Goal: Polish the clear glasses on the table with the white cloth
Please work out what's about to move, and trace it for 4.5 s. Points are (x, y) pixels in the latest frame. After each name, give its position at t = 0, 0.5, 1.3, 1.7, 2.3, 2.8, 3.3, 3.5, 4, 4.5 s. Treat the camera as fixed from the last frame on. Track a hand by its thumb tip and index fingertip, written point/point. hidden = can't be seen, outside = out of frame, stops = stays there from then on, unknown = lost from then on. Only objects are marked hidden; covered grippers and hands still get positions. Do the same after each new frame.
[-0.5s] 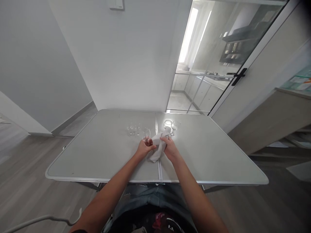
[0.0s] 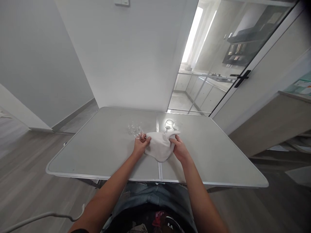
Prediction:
white cloth: (160, 145) (161, 144) (179, 156) (198, 137) (165, 145) stops
clear stemmed glass: (139, 133) (139, 133) (149, 137) (152, 140) (160, 146) stops
left hand: (151, 138)/(143, 140) (151, 137)/(143, 140) (151, 137)/(151, 140) (156, 142)/(156, 138) (156, 148)/(158, 141) (159, 150)/(157, 141) (159, 151)/(157, 140) (160, 153)/(158, 143) stops
right hand: (171, 139)/(170, 134) (169, 150)/(169, 140) (182, 144)/(181, 145) (194, 139)/(197, 139) (167, 147)/(162, 135) (171, 152)/(160, 138) (169, 152)/(160, 138) stops

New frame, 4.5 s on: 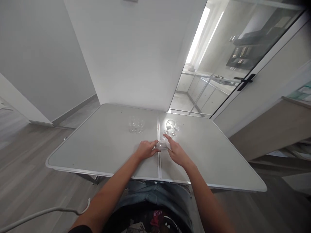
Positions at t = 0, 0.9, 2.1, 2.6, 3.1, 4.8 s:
white cloth: (165, 144) (171, 143) (172, 145) (169, 146) (167, 146) (164, 136)
clear stemmed glass: (160, 146) (163, 145) (163, 146) (161, 146) (161, 146) (156, 136)
left hand: (160, 151)/(158, 141) (161, 151)/(159, 142) (162, 151)/(159, 142) (160, 150)/(158, 142) (160, 149)/(158, 141) (155, 138)/(155, 145)
right hand: (170, 150)/(163, 136) (174, 147)/(170, 133) (176, 150)/(169, 139) (174, 149)/(171, 140) (172, 151)/(164, 136) (168, 135)/(164, 134)

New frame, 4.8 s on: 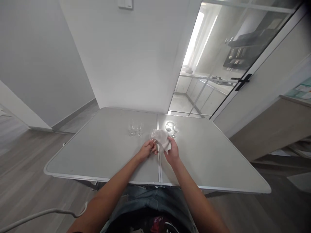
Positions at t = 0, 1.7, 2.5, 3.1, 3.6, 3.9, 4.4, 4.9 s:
white cloth: (163, 139) (160, 130) (158, 141) (163, 142) (159, 141) (159, 132) (163, 140) (156, 137)
clear stemmed glass: (155, 139) (153, 137) (150, 136) (158, 146) (154, 138) (154, 138) (161, 148) (151, 136)
left hand: (154, 141)/(154, 148) (152, 140)/(150, 146) (149, 138)/(150, 144) (158, 150)/(152, 154) (151, 140)/(151, 145) (153, 141)/(153, 145) (157, 151)/(154, 155) (149, 138)/(149, 143)
right hand: (167, 138)/(163, 136) (157, 145)/(154, 142) (163, 141)/(159, 137) (164, 142)/(160, 142) (162, 142)/(159, 139) (158, 144)/(154, 140) (165, 142)/(163, 139) (161, 140)/(157, 134)

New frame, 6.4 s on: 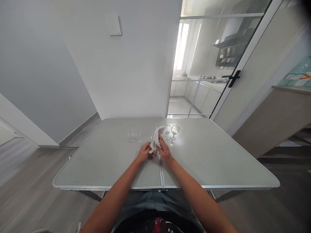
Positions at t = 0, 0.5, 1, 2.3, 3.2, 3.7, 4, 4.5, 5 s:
white cloth: (156, 138) (155, 142) (153, 145) (156, 149) (153, 146) (156, 154) (153, 147) (155, 152) (153, 149)
clear stemmed glass: (153, 142) (159, 148) (149, 139) (149, 140) (145, 143) stops
left hand: (153, 145)/(153, 150) (157, 153)/(156, 157) (149, 143)/(150, 147) (152, 145)/(153, 143) (150, 144)/(148, 141) stops

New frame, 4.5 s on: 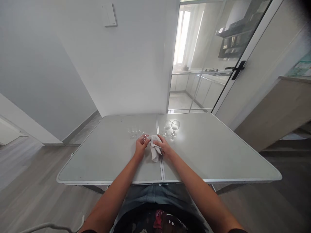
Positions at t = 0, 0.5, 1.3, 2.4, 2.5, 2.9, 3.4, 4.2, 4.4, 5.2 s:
white cloth: (155, 148) (154, 145) (155, 147) (154, 146) (154, 144) (157, 150) (155, 148) (164, 135) (158, 139) (159, 139)
left hand: (149, 140)/(148, 137) (149, 140)/(148, 137) (149, 140)/(149, 137) (150, 141)/(149, 137) (150, 140)/(148, 136) (151, 142)/(150, 138) (150, 141)/(149, 137) (142, 138)/(140, 132) (146, 139)/(141, 133) (149, 141)/(143, 134)
right hand: (154, 142)/(155, 141) (152, 145)/(155, 144) (153, 143)/(157, 144) (152, 144)/(155, 143) (152, 145)/(154, 144) (155, 141)/(154, 142) (153, 144)/(155, 144) (171, 133)/(171, 132) (161, 136)/(161, 136) (160, 136)/(159, 136)

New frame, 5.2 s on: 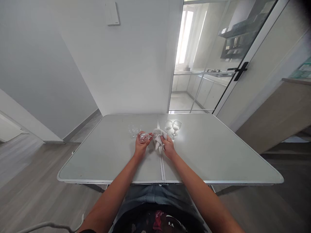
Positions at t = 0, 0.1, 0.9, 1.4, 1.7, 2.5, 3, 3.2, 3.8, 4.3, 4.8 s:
white cloth: (159, 138) (157, 141) (157, 141) (156, 142) (157, 140) (159, 141) (158, 140) (157, 142) (159, 147) stops
clear stemmed glass: (145, 137) (144, 137) (145, 137) (144, 136) (145, 137) (146, 137) (145, 136) (145, 136) (145, 136) (148, 140) (155, 137)
left hand: (149, 140)/(144, 133) (148, 140)/(142, 133) (149, 140)/(143, 133) (148, 140)/(142, 133) (150, 141)/(144, 133) (148, 139)/(142, 133) (149, 140)/(143, 133) (148, 140)/(143, 133) (147, 139)/(142, 132) (152, 144)/(148, 135) (151, 142)/(151, 135)
right hand: (161, 136)/(160, 136) (159, 138)/(158, 137) (157, 139)/(156, 136) (156, 141)/(155, 137) (158, 139)/(157, 134) (158, 140)/(157, 136) (159, 139)/(158, 136) (157, 141)/(156, 138) (164, 141)/(162, 137) (152, 145)/(151, 141) (156, 142)/(155, 143)

